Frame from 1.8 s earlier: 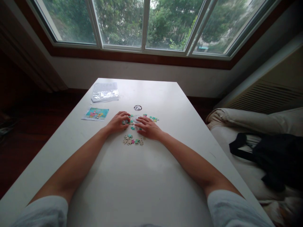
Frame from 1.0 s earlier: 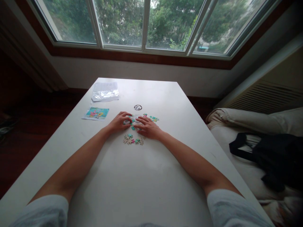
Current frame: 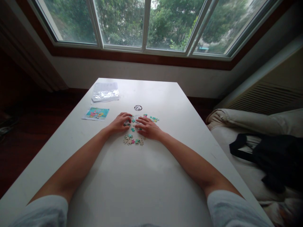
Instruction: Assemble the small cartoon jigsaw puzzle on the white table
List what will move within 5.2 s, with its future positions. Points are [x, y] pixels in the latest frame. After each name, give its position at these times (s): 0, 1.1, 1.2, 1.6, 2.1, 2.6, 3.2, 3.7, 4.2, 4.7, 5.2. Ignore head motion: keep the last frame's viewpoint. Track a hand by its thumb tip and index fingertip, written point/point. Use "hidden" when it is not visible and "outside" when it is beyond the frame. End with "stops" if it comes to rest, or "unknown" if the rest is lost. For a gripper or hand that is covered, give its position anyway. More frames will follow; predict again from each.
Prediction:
pile of small jigsaw pieces: [134, 141] [134, 141] [134, 141] [134, 141] [134, 141] [134, 141] [134, 141] [133, 137] [136, 133] stops
teal jigsaw piece: [133, 130] [129, 125] [129, 124] hidden hidden hidden hidden hidden hidden hidden hidden
tan-backed jigsaw piece: [145, 138] [145, 138] [145, 138] [145, 137] [140, 128] [141, 124] hidden hidden hidden hidden hidden
left hand: [128, 126]/[131, 124] [131, 125]/[134, 122] [132, 128]/[135, 123] [131, 124]/[134, 119] [132, 125]/[135, 118] [132, 123]/[134, 119] [132, 123]/[134, 119] [131, 122]/[134, 118] [134, 129]/[135, 127] stops
right hand: [138, 131]/[135, 127] [145, 125]/[143, 124] [144, 126]/[143, 125] [145, 141]/[144, 136] [142, 132]/[141, 132] [140, 127]/[141, 127] [136, 138]/[137, 134] [131, 140]/[129, 139] [139, 132]/[140, 127] [139, 130]/[139, 129] [139, 129]/[138, 130]

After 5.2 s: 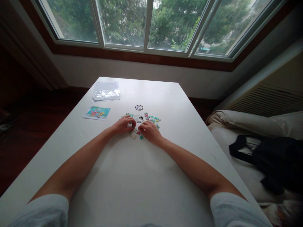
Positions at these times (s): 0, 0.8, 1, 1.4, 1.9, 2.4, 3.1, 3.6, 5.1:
right hand: [140, 129]/[139, 130] [144, 134]/[144, 132] [144, 133]/[144, 133] [144, 131]/[144, 132] [151, 127]/[150, 127] [146, 133]/[145, 132] [146, 130]/[145, 129] [149, 134]/[148, 134] [134, 138]/[136, 138]

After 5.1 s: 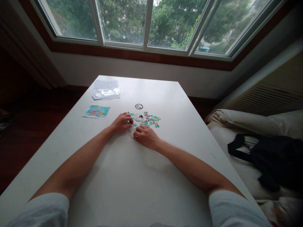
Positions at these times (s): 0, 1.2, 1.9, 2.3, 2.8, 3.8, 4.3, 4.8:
pile of small jigsaw pieces: [134, 131] [134, 131] [134, 131] [134, 131] [134, 131] [134, 131] [134, 131] [142, 128]
left hand: [131, 124]/[132, 125] [129, 120]/[131, 121] [130, 119]/[131, 120] [136, 124]/[136, 125] [135, 125]/[134, 126] [131, 125]/[132, 126] [129, 118]/[129, 116] [136, 125]/[136, 114]
right hand: [134, 137]/[137, 137] [131, 139]/[132, 136] [135, 133]/[135, 134] [140, 125]/[141, 126] [143, 123]/[142, 124] [148, 131]/[148, 130] [153, 118]/[152, 114] [144, 122]/[144, 118]

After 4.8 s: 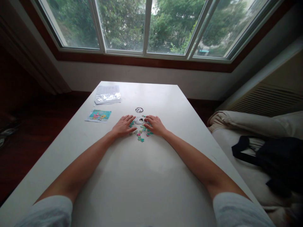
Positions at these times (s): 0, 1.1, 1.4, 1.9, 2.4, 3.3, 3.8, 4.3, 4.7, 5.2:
left hand: [136, 128]/[136, 118] [132, 126]/[134, 122] [133, 127]/[135, 122] [135, 128]/[137, 121] [129, 122]/[130, 120] stops
right hand: [144, 125]/[144, 121] [146, 123]/[146, 118] [141, 131]/[142, 120] [143, 125]/[143, 120] stops

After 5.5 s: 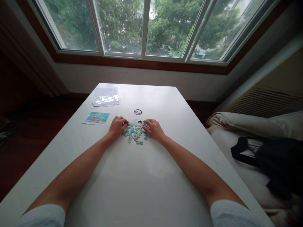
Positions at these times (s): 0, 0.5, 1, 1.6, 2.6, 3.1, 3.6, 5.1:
pink jigsaw piece: hidden hidden [124, 129] [118, 131] [117, 132] [117, 131] [117, 128] hidden
left hand: [126, 124]/[128, 125] [125, 123]/[128, 123] [125, 129]/[126, 129] [120, 132]/[122, 131] [115, 127]/[117, 127] [119, 131]/[120, 130] [118, 130]/[119, 128] [123, 134]/[125, 134]

